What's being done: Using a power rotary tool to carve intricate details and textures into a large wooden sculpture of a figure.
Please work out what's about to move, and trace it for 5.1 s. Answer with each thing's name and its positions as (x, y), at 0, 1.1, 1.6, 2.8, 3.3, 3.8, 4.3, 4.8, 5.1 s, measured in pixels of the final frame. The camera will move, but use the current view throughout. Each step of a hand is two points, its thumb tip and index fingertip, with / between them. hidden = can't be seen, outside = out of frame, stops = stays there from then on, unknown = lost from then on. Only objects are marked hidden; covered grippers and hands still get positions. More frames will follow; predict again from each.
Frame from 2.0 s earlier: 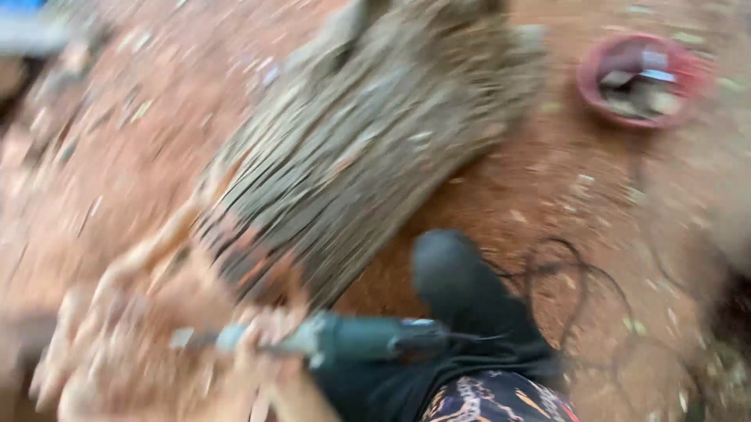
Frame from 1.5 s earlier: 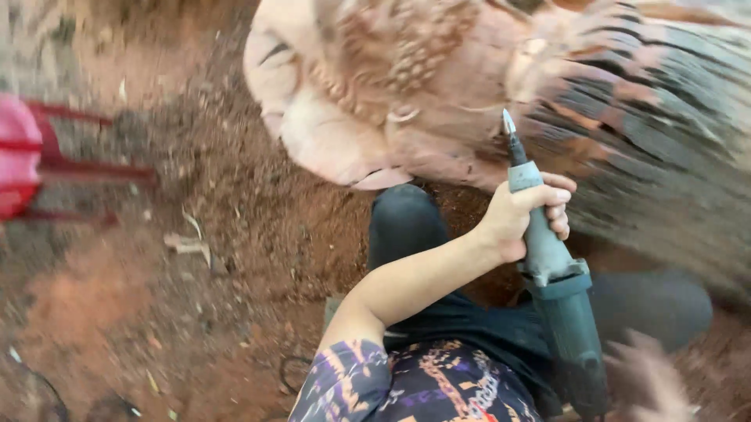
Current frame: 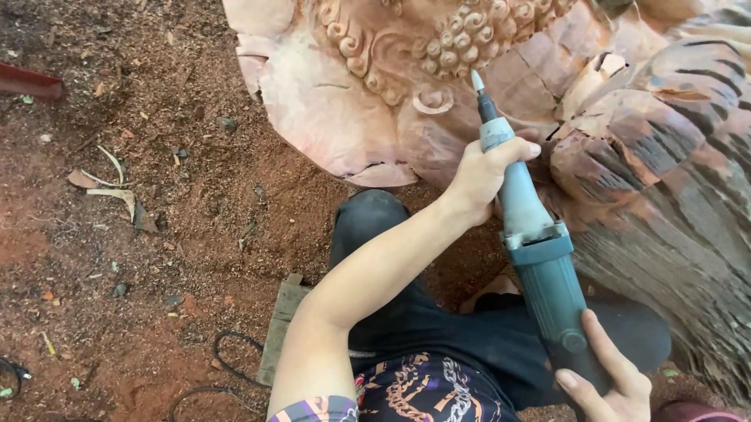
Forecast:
teal and grey rotary die grinder: (536, 240) (527, 240) (523, 236) (523, 236) (518, 235) (518, 229) (521, 226) (524, 231) (525, 231)
left hand: (529, 150)/(537, 135) (531, 148)/(532, 141) (528, 145)/(533, 135) (535, 143)/(534, 143) (540, 148)/(535, 153) (538, 135)/(531, 144) (539, 135)/(532, 143) stops
right hand: (565, 383)/(587, 319) (548, 380)/(573, 319) (535, 362)/(562, 305) (534, 368)/(565, 307) (515, 357)/(550, 304) (516, 350)/(550, 295) (524, 361)/(555, 302) (540, 365)/(565, 303) (539, 361)/(566, 303)

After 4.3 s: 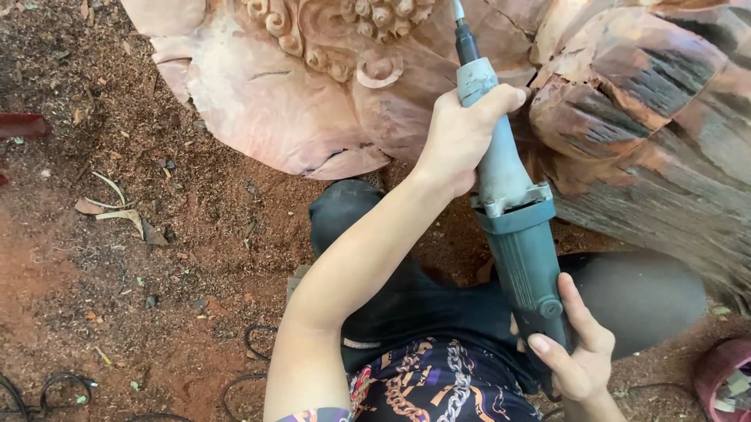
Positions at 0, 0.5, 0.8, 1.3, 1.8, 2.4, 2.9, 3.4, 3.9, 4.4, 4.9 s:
teal and grey rotary die grinder: (512, 203) (518, 208) (519, 207) (518, 215) (504, 203) (506, 205) (505, 204) (509, 228) (533, 193) (542, 181) (541, 181)
left hand: (514, 95)/(510, 104) (512, 99)/(519, 99) (512, 101)/(518, 103) (523, 108)/(518, 116) (508, 95)/(510, 101) (499, 101)/(515, 97) (489, 115)/(507, 98) (493, 131)/(497, 135) (491, 110)/(502, 106) (489, 109)/(501, 107) (485, 107)/(499, 108)
right hand: (534, 346)/(564, 278) (553, 348)/(577, 278) (553, 342)/(578, 277) (544, 363)/(572, 289) (526, 353)/(554, 280) (539, 350)/(564, 279) (541, 325)/(562, 271) (543, 351)/(566, 291) (602, 325)/(617, 255) (628, 302)/(632, 228) (626, 303)/(631, 228)

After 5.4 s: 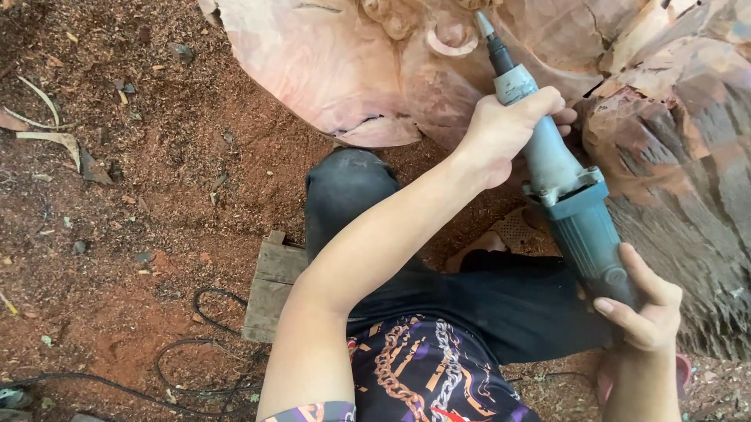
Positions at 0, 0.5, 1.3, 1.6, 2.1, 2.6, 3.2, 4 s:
teal and grey rotary die grinder: (567, 191) (564, 194) (562, 199) (536, 249) (488, 251) (494, 223) (501, 224) (535, 259)
left hand: (556, 100)/(561, 105) (559, 102)/(563, 109) (560, 107)/(563, 111) (567, 182)/(566, 179) (507, 192)/(509, 182) (496, 156)/(502, 164) (505, 159)/(509, 162) (520, 154)/(534, 152)
right hand: (604, 314)/(624, 254) (593, 319)/(620, 256) (582, 321)/(612, 262) (531, 360)/(568, 309) (494, 357)/(510, 273) (523, 345)/(543, 257) (524, 348)/(547, 260) (578, 406)/(593, 322)

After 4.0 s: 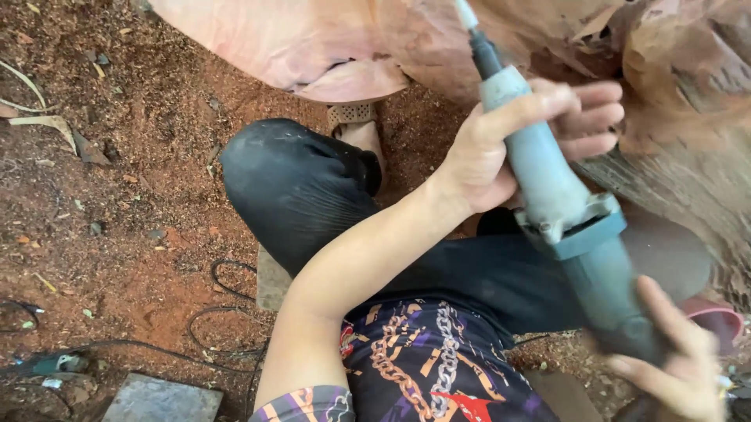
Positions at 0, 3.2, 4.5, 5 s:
teal and grey rotary die grinder: (570, 223) (511, 189) (554, 195) (559, 193)
right hand: (617, 374)/(638, 284) (539, 355)/(557, 276) (565, 338)/(592, 341) (573, 348)/(603, 281)

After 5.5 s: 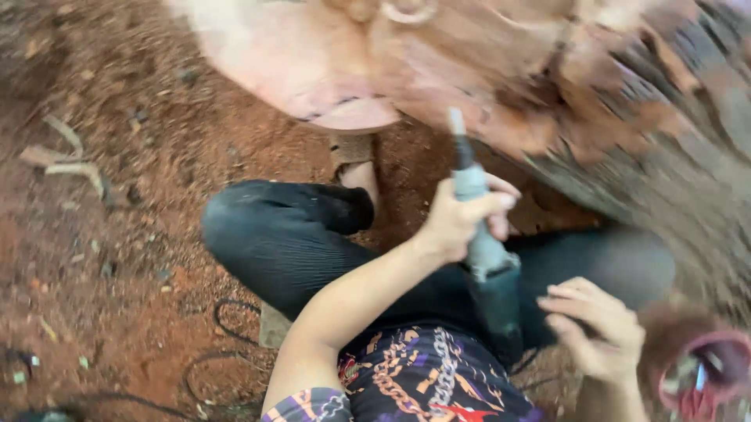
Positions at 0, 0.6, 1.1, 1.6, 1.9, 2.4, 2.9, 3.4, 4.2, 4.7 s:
teal and grey rotary die grinder: (488, 252) (485, 280) (485, 280) (475, 262) (474, 264) (485, 270) (460, 259) (474, 264) (474, 272) (469, 268)
left hand: (505, 202)/(513, 196) (493, 221)/(499, 215) (482, 217)/(482, 199) (457, 187)/(469, 179) (458, 183)/(465, 178) (482, 194)/(489, 191) (441, 178)/(449, 176) (464, 179)/(480, 176) (463, 190)/(469, 191) (458, 200)/(458, 199)
right hand: (540, 334)/(536, 305) (435, 421)/(429, 418) (537, 350)/(553, 284) (514, 362)/(519, 287) (512, 362)/(519, 286) (511, 376)/(526, 295) (492, 351)/(501, 273) (503, 359)/(516, 280) (502, 372)/(514, 291) (501, 362)/(506, 293)

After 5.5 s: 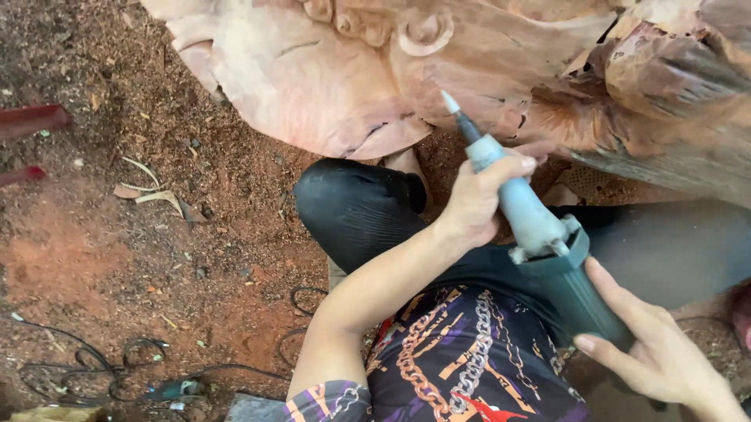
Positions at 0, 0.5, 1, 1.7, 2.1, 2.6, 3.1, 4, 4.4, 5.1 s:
teal and grey rotary die grinder: (547, 244) (563, 249) (559, 249) (590, 266) (605, 275) (575, 270) (603, 277) (581, 270) (573, 270) (559, 262)
left hand: (526, 167)/(534, 158) (540, 162)/(557, 147) (533, 167)/(535, 168) (576, 181)/(578, 183) (607, 188)/(618, 179) (565, 195)/(564, 197) (611, 200)/(614, 198) (588, 199)/(586, 197) (577, 201)/(579, 200) (564, 200)/(562, 198)
right hand: (588, 349)/(592, 268) (615, 367)/(612, 280) (609, 367)/(606, 282) (624, 385)/(629, 303) (629, 395)/(642, 314) (600, 378)/(605, 304) (617, 386)/(633, 316) (592, 367)/(608, 303) (589, 362)/(601, 299) (576, 346)/(587, 287)

